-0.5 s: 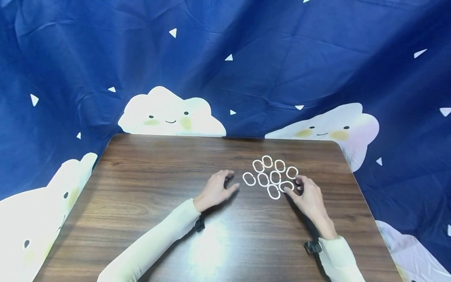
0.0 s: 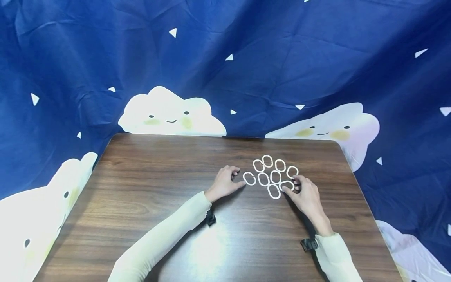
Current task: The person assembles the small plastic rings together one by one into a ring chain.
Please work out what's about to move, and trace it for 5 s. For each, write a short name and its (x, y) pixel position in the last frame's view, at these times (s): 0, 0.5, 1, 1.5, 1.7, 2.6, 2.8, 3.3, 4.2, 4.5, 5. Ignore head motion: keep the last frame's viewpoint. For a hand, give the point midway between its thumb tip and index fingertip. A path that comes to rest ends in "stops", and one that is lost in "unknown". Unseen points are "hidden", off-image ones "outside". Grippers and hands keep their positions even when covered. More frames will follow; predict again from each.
white plastic ring: (249, 179) (249, 179) (249, 178) (249, 179) (249, 179) (248, 178) (248, 179) (245, 181) (245, 188) (245, 189) (247, 193)
white plastic ring: (287, 186) (287, 186) (287, 187) (286, 187) (286, 187) (287, 187) (288, 187) (283, 182) (269, 182) (264, 183) (258, 186)
left hand: (248, 177) (253, 177) (255, 177) (254, 179) (255, 178) (252, 173) (251, 174) (250, 175) (248, 182) (249, 184) (250, 187)
right hand: (294, 181) (292, 182) (292, 182) (291, 184) (291, 184) (299, 182) (299, 182) (295, 179) (281, 180) (276, 180) (270, 183)

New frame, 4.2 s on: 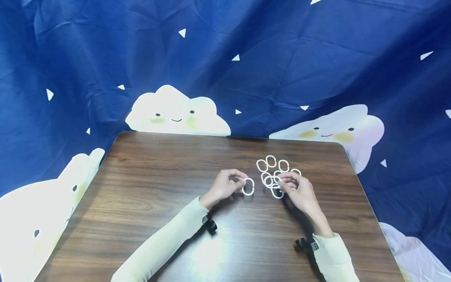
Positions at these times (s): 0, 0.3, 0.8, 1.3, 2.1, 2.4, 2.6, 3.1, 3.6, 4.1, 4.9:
white plastic ring: (248, 186) (249, 188) (250, 191) (252, 194) (250, 197) (249, 198) (247, 199) (240, 202) (240, 204) (241, 206) (242, 208)
white plastic ring: (272, 182) (268, 182) (261, 185) (258, 187) (257, 189) (251, 190) (251, 191) (249, 193) (249, 195) stops
left hand: (251, 181) (252, 182) (254, 186) (255, 188) (253, 190) (252, 191) (250, 192) (247, 196) (247, 193) (252, 193) (248, 193)
right hand: (284, 180) (279, 180) (273, 183) (269, 184) (265, 187) (261, 189) (261, 188) (258, 188) (258, 189) (256, 191) (267, 185)

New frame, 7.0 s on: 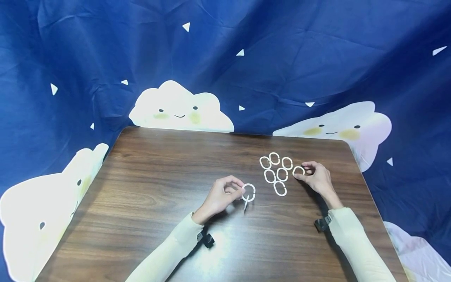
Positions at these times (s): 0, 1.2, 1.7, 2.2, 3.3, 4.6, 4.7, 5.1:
white plastic ring: (299, 172) (299, 173) (300, 174) (294, 173) (273, 179) (259, 184) (257, 184) (252, 186)
right hand: (304, 170) (302, 169) (309, 168) (304, 167) (283, 173) (270, 179) (269, 179) (264, 182)

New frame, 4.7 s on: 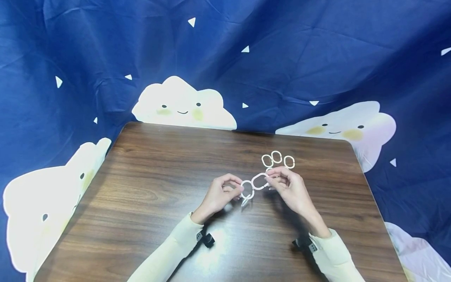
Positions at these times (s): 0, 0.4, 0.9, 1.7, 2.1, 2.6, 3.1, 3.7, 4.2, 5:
white plastic ring: (260, 181) (255, 183) (253, 184) (250, 185) (246, 186) (246, 186) (249, 184) stops
right hand: (272, 177) (267, 180) (263, 181) (259, 183) (257, 184) (257, 181) stops

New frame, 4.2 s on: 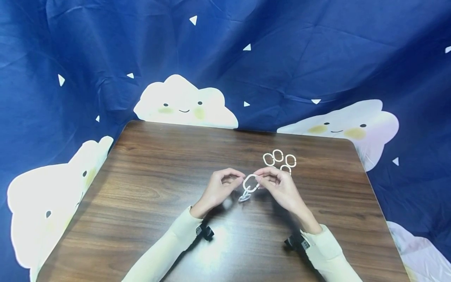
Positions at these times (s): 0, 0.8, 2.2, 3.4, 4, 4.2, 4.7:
right hand: (261, 176) (260, 178) (288, 172) (286, 182) (285, 185) (284, 185) (288, 181)

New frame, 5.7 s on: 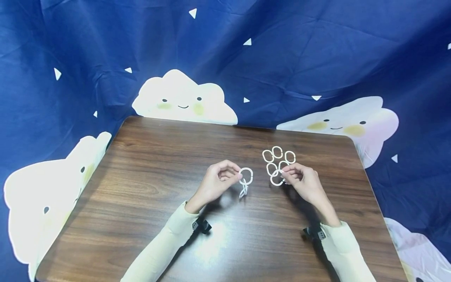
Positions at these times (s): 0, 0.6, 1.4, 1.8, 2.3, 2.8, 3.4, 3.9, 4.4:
white plastic ring: (278, 178) (274, 174) (269, 172) (266, 171) (260, 172) (256, 173) (254, 175) (251, 177) (248, 175)
right hand: (287, 172) (286, 171) (283, 170) (281, 169) (274, 170) (269, 170) (265, 172) (262, 174) (261, 173)

